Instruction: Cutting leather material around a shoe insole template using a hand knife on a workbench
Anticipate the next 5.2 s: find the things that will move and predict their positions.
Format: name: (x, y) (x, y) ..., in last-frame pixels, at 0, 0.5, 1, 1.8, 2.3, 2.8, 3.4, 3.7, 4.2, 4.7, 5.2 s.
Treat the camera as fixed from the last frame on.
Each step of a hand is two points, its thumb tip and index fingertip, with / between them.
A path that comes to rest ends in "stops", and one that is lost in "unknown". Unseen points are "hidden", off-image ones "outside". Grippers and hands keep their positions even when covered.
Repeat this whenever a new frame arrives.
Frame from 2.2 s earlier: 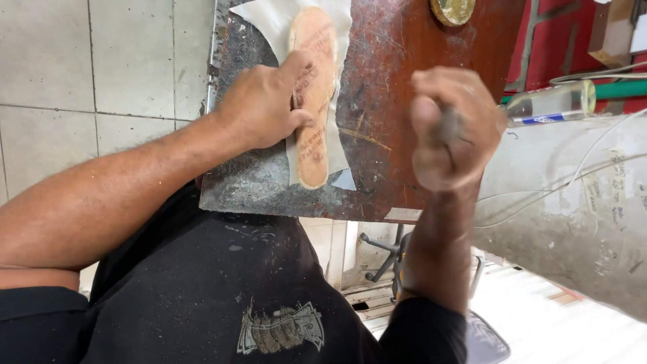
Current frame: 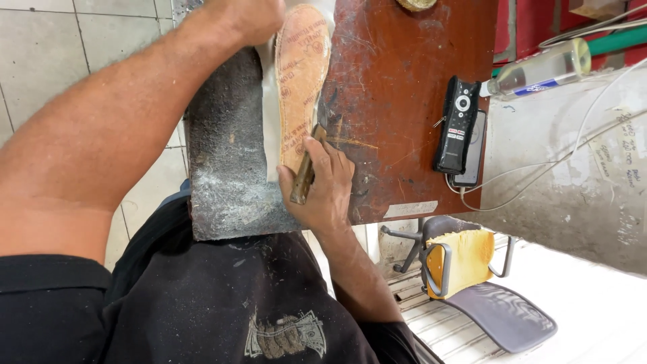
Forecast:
wooden-handled knife: (308, 164) (370, 166) (320, 155) (331, 166) (337, 176) (359, 192) (334, 156) (334, 153) (364, 157) (332, 161) (336, 160)
tan insole on pale leather: (300, 89) (296, 96) (292, 103) (298, 90) (302, 102) (306, 113) (306, 99) (303, 95) (299, 107) (296, 119) (299, 99)
right hand: (280, 168)/(306, 142) (351, 163)/(366, 150) (302, 162)/(308, 143) (321, 165)/(328, 149) (321, 172)/(326, 169) (346, 184)/(344, 188) (313, 162)/(326, 145) (312, 163)/(325, 143) (326, 164)/(359, 144) (304, 179)/(323, 151) (308, 177)/(325, 150)

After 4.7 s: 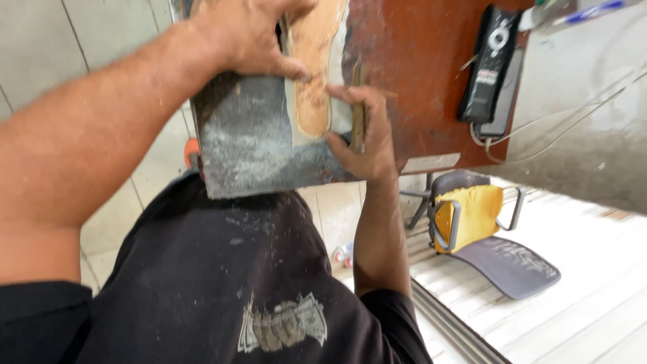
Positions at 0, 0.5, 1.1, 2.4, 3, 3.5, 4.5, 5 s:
wooden-handled knife: (358, 106) (363, 105) (363, 105) (350, 98) (363, 91) (385, 102) outside outside
tan insole on pale leather: (314, 59) (318, 33) (321, 36) (305, 62) (319, 61) (333, 40) stops
left hand: (306, 81)/(298, 18) (313, 80)/outside (310, 80)/outside unknown
right hand: (326, 129)/(349, 94) (331, 126)/(352, 93) (330, 127)/(353, 93) (319, 125)/(338, 87) (332, 120)/(351, 81) (357, 114)/(376, 89) outside outside

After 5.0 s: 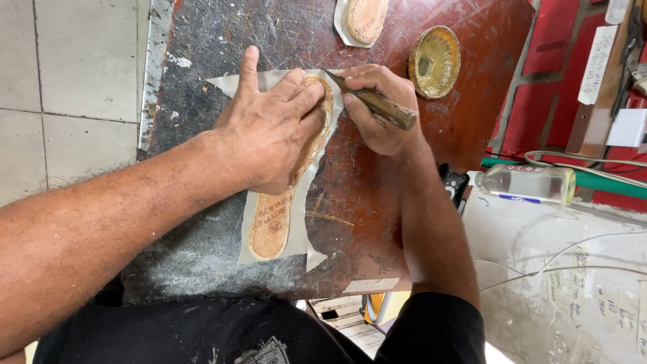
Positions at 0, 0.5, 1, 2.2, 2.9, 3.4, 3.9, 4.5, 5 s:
wooden-handled knife: (374, 101) (370, 108) (374, 124) (372, 30) (371, 288) (329, 270) (318, 251) (320, 223) (313, 224)
tan insole on pale leather: (290, 172) (288, 173) (289, 176) (279, 173) (265, 144) (286, 193) (281, 184) stops
left hand: (299, 167)/(326, 103) (297, 170)/(316, 119) (290, 175)/(313, 124) (282, 170)/(309, 116) (268, 117)/(261, 118) (283, 200)/(272, 185) (273, 231)/(288, 177) (275, 228)/(290, 175) (278, 226)/(307, 161)
right hand: (345, 94)/(349, 84) (344, 101)/(345, 95) (349, 111)/(354, 109) (385, 33)/(375, 44) (363, 285)/(353, 268) (311, 251)/(319, 250) (301, 231)/(315, 228) (306, 207)/(322, 204) (302, 204)/(309, 205)

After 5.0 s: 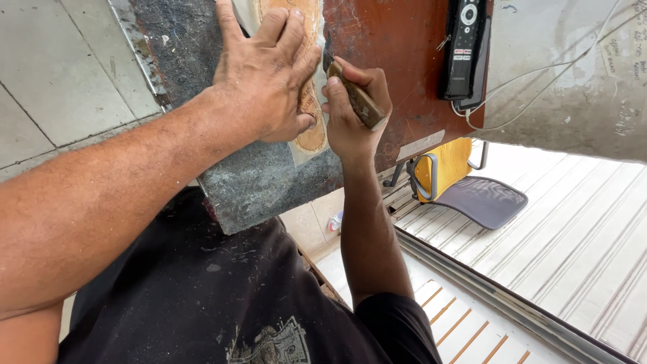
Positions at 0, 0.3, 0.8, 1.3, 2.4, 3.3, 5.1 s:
wooden-handled knife: (353, 92) (350, 106) (361, 117) (360, 143) (359, 206) (473, 6) (407, 183)
tan insole on pale leather: (303, 73) (305, 72) (306, 72) (310, 79) (314, 91) (301, 68) (304, 86)
left hand: (321, 116)/(319, 41) (321, 114)/(320, 42) (318, 114)/(320, 48) (317, 115)/(325, 68) (315, 118)/(326, 68) (316, 123)/(312, 42) (310, 124)/(294, 67)
right hand: (335, 79)/(341, 76) (332, 93)/(340, 90) (338, 111)/(347, 109) (343, 135)/(349, 136) (341, 192)/(347, 197) (453, 14)/(460, 23) (380, 167)/(382, 160)

